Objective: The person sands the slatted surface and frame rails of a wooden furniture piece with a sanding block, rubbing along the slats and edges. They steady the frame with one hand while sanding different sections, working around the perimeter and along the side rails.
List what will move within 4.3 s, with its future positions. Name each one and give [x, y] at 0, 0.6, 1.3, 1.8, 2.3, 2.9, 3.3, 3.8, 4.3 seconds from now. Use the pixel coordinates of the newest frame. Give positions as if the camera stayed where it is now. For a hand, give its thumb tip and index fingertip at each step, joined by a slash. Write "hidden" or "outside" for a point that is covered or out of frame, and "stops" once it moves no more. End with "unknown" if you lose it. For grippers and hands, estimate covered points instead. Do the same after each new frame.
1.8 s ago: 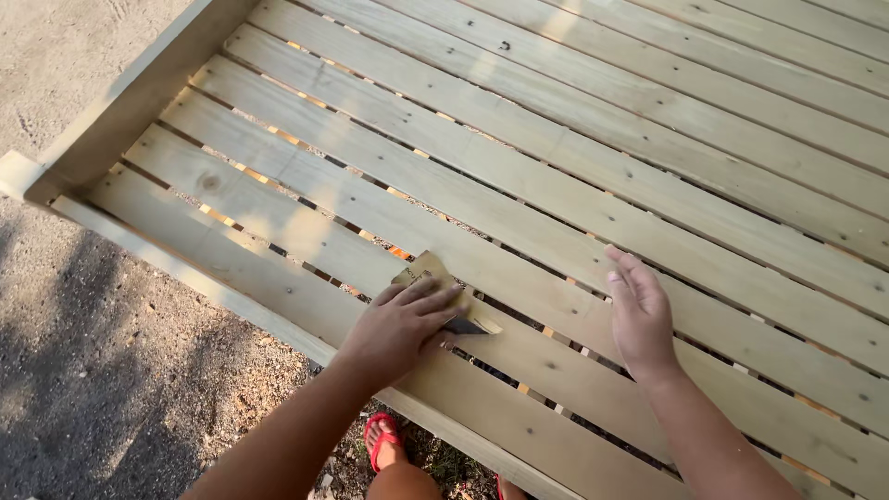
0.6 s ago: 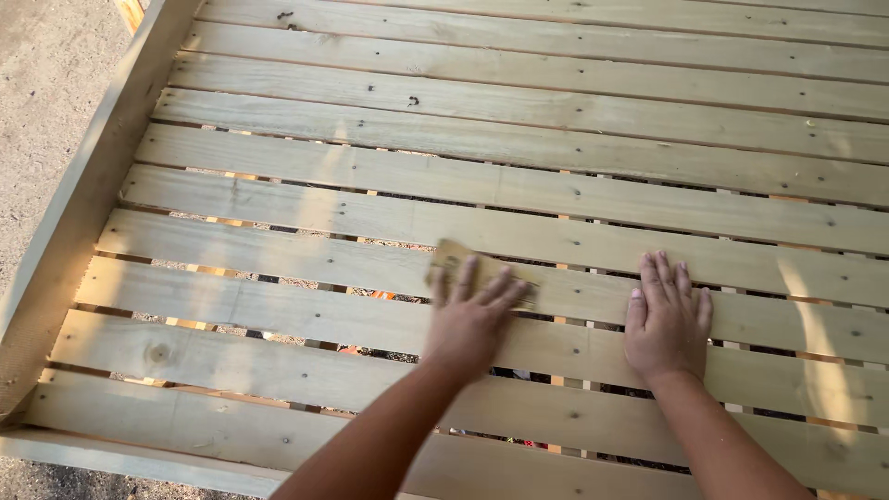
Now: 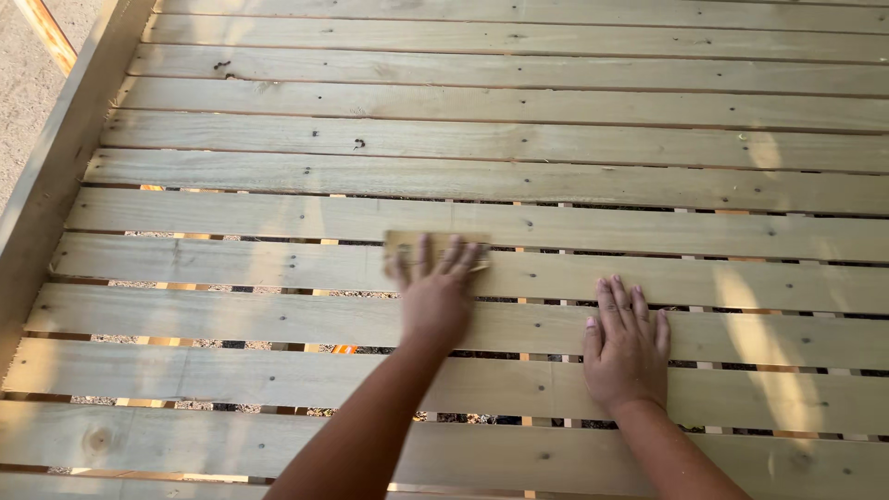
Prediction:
folded tan sandpaper: [433, 257] [370, 217] [492, 222] [513, 223] [263, 247] [224, 364] [381, 353] [123, 383] [103, 356]
left hand: [461, 279]/[474, 240] [399, 230]/[411, 199] [506, 259]/[528, 244] [526, 265]/[547, 249] [313, 251]/[319, 224] [269, 385]/[265, 345] [418, 387]/[421, 350] [176, 373]/[170, 340] [156, 358]/[152, 326]
right hand: [594, 321]/[605, 279] [595, 320]/[608, 278] [591, 317]/[605, 274] [585, 320]/[600, 276] [594, 312]/[616, 270] [596, 297]/[617, 256] [597, 296]/[623, 253] [407, 331]/[439, 278] [381, 316]/[404, 260]

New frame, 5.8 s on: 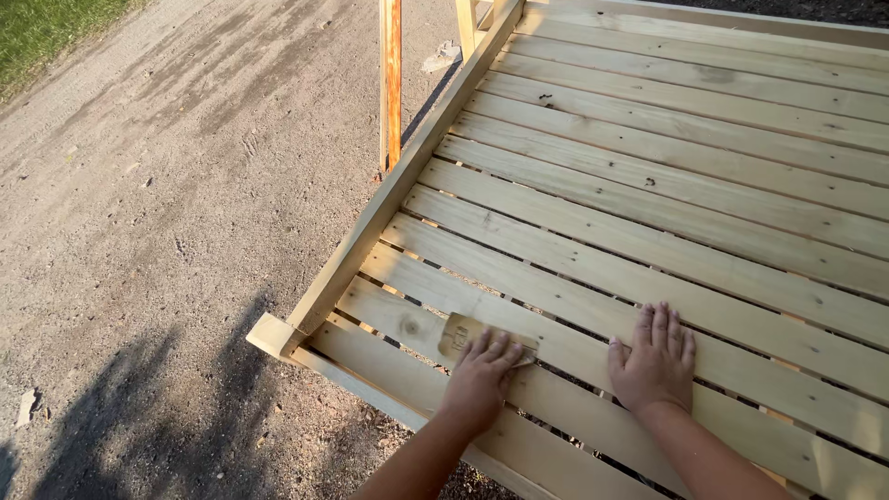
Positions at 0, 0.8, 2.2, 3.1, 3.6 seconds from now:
folded tan sandpaper: [485, 343] [415, 338] [339, 354] [444, 407] [461, 414]
left hand: [512, 370]/[522, 342] [439, 358]/[451, 332] [354, 374]/[359, 374] [458, 447]/[467, 438] [459, 448]/[465, 425]

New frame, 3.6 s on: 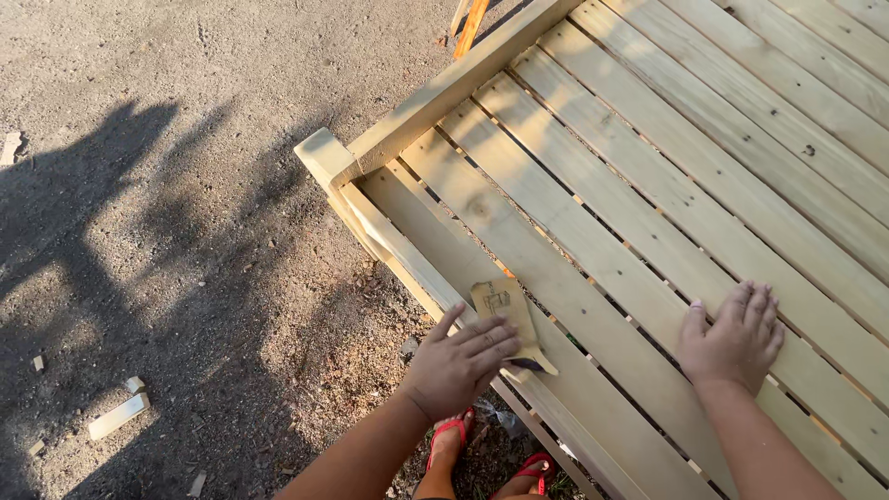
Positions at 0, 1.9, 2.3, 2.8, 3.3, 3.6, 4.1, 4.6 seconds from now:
folded tan sandpaper: [508, 322] [490, 279] [412, 193] [464, 258] [547, 328] [425, 202] [417, 166] [442, 161]
left hand: [495, 353]/[508, 334] [498, 299]/[491, 266] [426, 221]/[426, 211] [484, 295]/[489, 273] [548, 351]/[560, 325] [455, 245]/[459, 214] [458, 199]/[465, 169] [469, 198]/[484, 171]
right hand: [696, 302]/[756, 277] [698, 294]/[760, 268] [697, 298]/[758, 272] [695, 300]/[755, 274] [689, 301]/[753, 276] [687, 299]/[749, 272] [683, 305]/[742, 281] [683, 314]/[741, 289]

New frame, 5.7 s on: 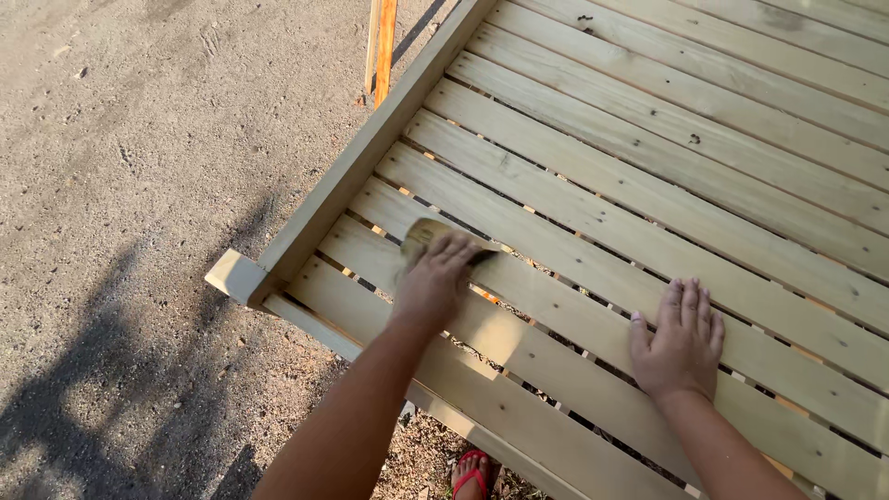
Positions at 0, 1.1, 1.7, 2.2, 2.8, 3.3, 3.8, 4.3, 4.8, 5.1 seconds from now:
folded tan sandpaper: [442, 246] [705, 257] [482, 99] [459, 106] [469, 96] [452, 124] [456, 119] [462, 145] [431, 149] [430, 142]
left hand: [462, 280]/[476, 249] [462, 186]/[465, 186] [386, 131]/[390, 139] [393, 131]/[394, 134] [395, 131]/[396, 137] [394, 134]/[397, 141] stops
right hand: [638, 315]/[681, 278] [686, 271]/[707, 249] [454, 116]/[482, 86] [430, 141]/[448, 108] [441, 136]/[452, 98] [429, 151]/[444, 114] [436, 147]/[445, 112] [439, 170]/[455, 147] [407, 181]/[422, 141] [397, 172]/[418, 133]

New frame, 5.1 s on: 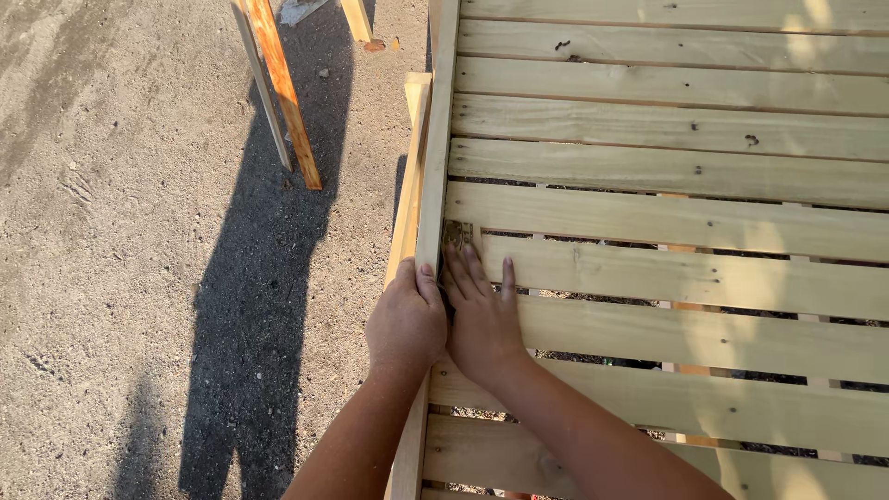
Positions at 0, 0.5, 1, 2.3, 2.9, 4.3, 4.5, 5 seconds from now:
folded tan sandpaper: [460, 250] [459, 267] [461, 257] [467, 220] [468, 201] [447, 333] [450, 302] [454, 310]
left hand: [425, 266]/[420, 275] [424, 266]/[422, 276] [425, 267]/[422, 277] [425, 269]/[421, 274] [425, 268]/[423, 281] [404, 280]/[411, 283] stops
right hand: [439, 301]/[441, 245] [449, 325]/[444, 270] [448, 317]/[446, 259] [446, 257]/[450, 208] [450, 248]/[452, 200] [428, 395]/[434, 335] [427, 371]/[437, 311] [437, 375]/[440, 315]

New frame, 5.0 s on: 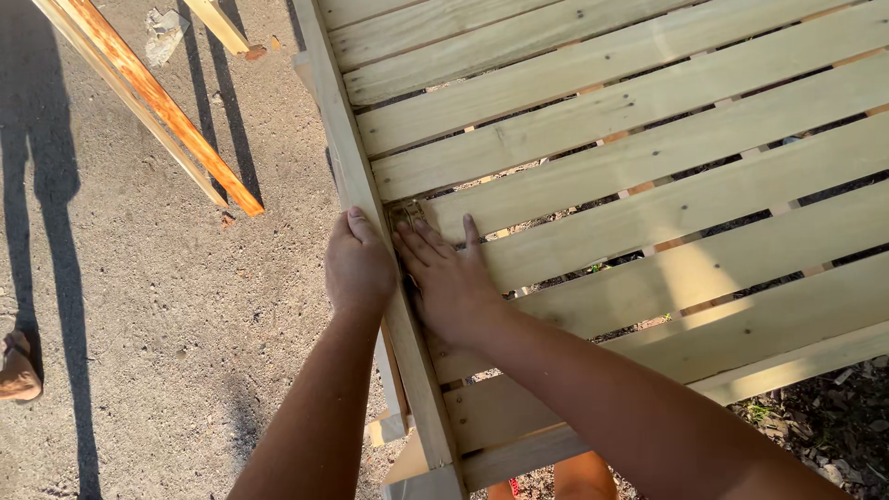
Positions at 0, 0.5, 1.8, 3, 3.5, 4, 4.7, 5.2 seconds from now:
folded tan sandpaper: [413, 228] [437, 294] [395, 188] [427, 188] [601, 110] [488, 96] [606, 60] [482, 90]
left hand: [354, 209]/[366, 218] [355, 210]/[370, 224] [356, 213]/[365, 218] [453, 224]/[441, 176] [638, 148]/[623, 98] [533, 107]/[510, 70] [624, 79]/[612, 49] [515, 98]/[499, 72]
right hand: [422, 293]/[402, 237] [440, 348]/[421, 293] [408, 258]/[390, 214] [583, 187]/[576, 147] [670, 102]/[675, 57] [663, 112]/[674, 64] stops

